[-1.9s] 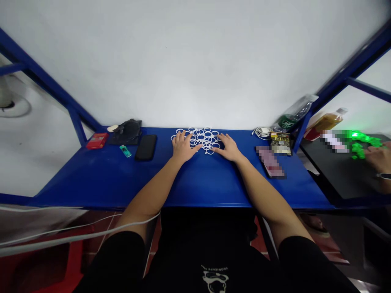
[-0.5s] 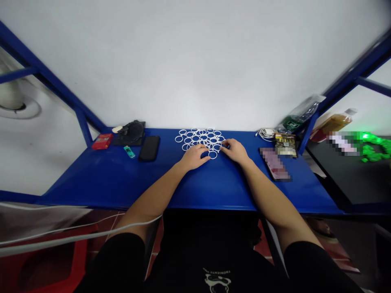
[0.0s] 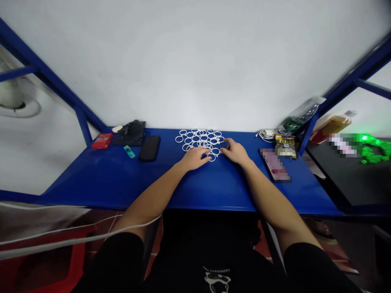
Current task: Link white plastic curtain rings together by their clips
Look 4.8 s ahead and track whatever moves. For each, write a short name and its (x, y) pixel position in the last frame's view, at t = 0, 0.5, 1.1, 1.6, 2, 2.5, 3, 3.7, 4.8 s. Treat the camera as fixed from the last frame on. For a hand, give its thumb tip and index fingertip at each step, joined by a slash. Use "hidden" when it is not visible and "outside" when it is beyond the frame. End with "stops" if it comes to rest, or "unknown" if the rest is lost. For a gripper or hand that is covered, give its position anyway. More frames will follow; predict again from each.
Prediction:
white plastic curtain ring: (216, 151) (216, 151) (213, 152) (213, 154) (228, 141) (240, 148) stops
white plastic curtain ring: (211, 157) (211, 157) (211, 157) (211, 157) (211, 157) (211, 153) (211, 151) (213, 157) (235, 144)
left hand: (210, 157)/(212, 152) (210, 158)/(212, 153) (211, 155)/(214, 150) (213, 157)/(210, 160) (211, 156)/(212, 151) (208, 159)/(211, 157) (208, 157)/(210, 157) (212, 161)/(215, 160) (211, 159)/(213, 155)
right hand: (222, 149)/(223, 141) (217, 155)/(218, 148) (214, 156)/(213, 157) (216, 157)/(214, 159) (231, 144)/(225, 139) (218, 152)/(215, 148) (214, 153)/(212, 149) (218, 155)/(214, 154) (234, 143)/(231, 142)

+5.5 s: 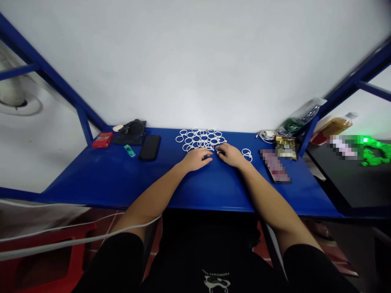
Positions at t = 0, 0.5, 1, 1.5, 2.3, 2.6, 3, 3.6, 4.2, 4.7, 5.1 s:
white plastic curtain ring: (218, 150) (213, 156) (212, 160) (223, 144) (226, 144) (227, 144) (232, 144) (240, 150) stops
left hand: (211, 159)/(213, 155) (211, 157)/(209, 159) (211, 160)/(209, 162) (207, 151)/(207, 147) (204, 153)/(204, 148) (206, 151)/(205, 146) (209, 156)/(210, 152) (209, 154)/(210, 152) (210, 153)/(209, 158) (211, 154)/(210, 158) (210, 156)/(213, 151)
right hand: (220, 154)/(215, 150) (213, 158)/(210, 157) (215, 159)/(213, 160) (226, 149)/(220, 145) (225, 148)/(222, 140) (229, 146)/(229, 146) (230, 146)/(230, 147) (215, 152)/(212, 154) (212, 154)/(211, 152) (217, 155)/(214, 156) (221, 151)/(213, 149)

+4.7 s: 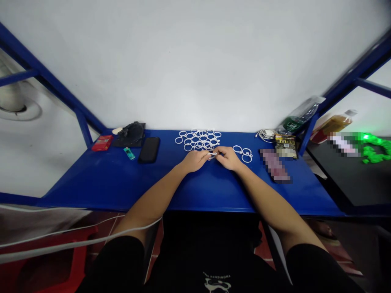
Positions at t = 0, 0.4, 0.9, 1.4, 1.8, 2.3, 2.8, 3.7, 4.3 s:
white plastic curtain ring: (211, 155) (214, 151) (228, 150) hidden hidden hidden hidden hidden hidden
white plastic curtain ring: hidden hidden hidden hidden (216, 144) (212, 149) (210, 153) (216, 154) (219, 149)
left hand: (210, 155)/(210, 159) (209, 157)/(212, 151) (211, 160)/(212, 155) (211, 160)/(212, 156) (210, 160)/(212, 156) (209, 156)/(211, 144) (210, 156)/(211, 154) (212, 161)/(215, 158) (209, 160)/(210, 154)
right hand: (216, 155)/(213, 157) (220, 152)/(213, 150) (229, 148)/(224, 148) (230, 147)/(224, 143) (221, 148)/(217, 146) (218, 153)/(213, 152) (215, 151)/(211, 148) (221, 153)/(214, 150) (219, 153)/(215, 147)

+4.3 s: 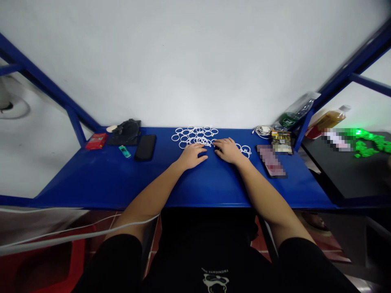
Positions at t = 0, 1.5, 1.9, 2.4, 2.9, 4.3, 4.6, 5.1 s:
white plastic curtain ring: hidden (207, 156) (209, 155) (225, 151) (219, 157) stops
white plastic curtain ring: hidden hidden hidden (214, 132) (214, 132) (209, 154) (211, 146) (223, 154)
left hand: (206, 156)/(207, 151) (208, 154)/(204, 160) (211, 157)/(207, 161) (208, 156)/(209, 154) (208, 157)/(209, 154) (205, 151)/(205, 155) (205, 149)/(207, 145) (201, 148)/(202, 145)
right hand: (216, 150)/(211, 144) (210, 154)/(209, 156) (213, 154)/(208, 157) (228, 144)/(223, 148) (226, 142)/(220, 138) (214, 152)/(208, 153) (218, 149)/(210, 145) (219, 153)/(218, 153)

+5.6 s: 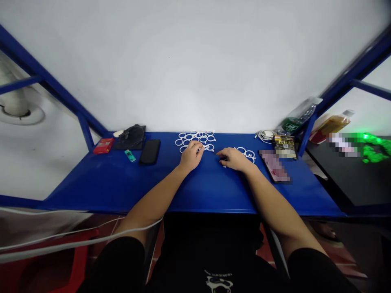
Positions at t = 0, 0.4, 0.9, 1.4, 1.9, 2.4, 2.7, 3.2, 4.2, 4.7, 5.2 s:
white plastic curtain ring: (200, 150) (212, 158) (213, 162) (217, 155) (217, 158) (217, 162) stops
white plastic curtain ring: (210, 147) (210, 147) (210, 147) (210, 147) (207, 154) (206, 148) (209, 150) (212, 157) (215, 161) (217, 160) (220, 161)
left hand: (202, 148)/(203, 147) (210, 156)/(211, 157) (212, 161)/(210, 164) (212, 153)/(211, 146) (207, 155)/(212, 152) (207, 150)/(209, 149) (209, 153)/(210, 154) (209, 156)/(211, 157) (213, 161)/(214, 162) (203, 152)/(200, 149) (201, 153)/(199, 151)
right hand: (220, 162)/(215, 156) (214, 157)/(209, 152) (217, 161)/(214, 163) (221, 157)/(213, 156) (218, 154)/(215, 153) (216, 154)/(218, 155) (213, 156)/(212, 151) (215, 156)/(210, 154) (218, 160)/(216, 160) stops

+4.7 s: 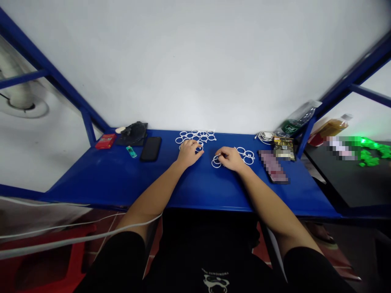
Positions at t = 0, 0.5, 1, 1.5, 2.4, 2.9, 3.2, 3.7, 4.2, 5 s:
white plastic curtain ring: hidden (200, 148) (200, 146) (205, 147) (212, 157) (212, 150) (213, 154) (211, 151) (211, 153) (216, 156)
left hand: (203, 151)/(201, 148) (202, 152)/(200, 150) (199, 149)/(199, 150) (207, 149)/(206, 150) (213, 161)/(210, 161) (212, 155)/(211, 156) (215, 158)/(212, 158) (211, 153)/(210, 156) (211, 152)/(211, 154) (213, 159)/(212, 152)
right hand: (221, 156)/(216, 156) (220, 158)/(217, 161) (220, 155)/(210, 152) (219, 155)/(213, 154) (218, 158)/(216, 162) (220, 156)/(210, 153) (221, 155)/(211, 154) (219, 152)/(214, 145) (217, 154)/(210, 151) (221, 154)/(213, 153)

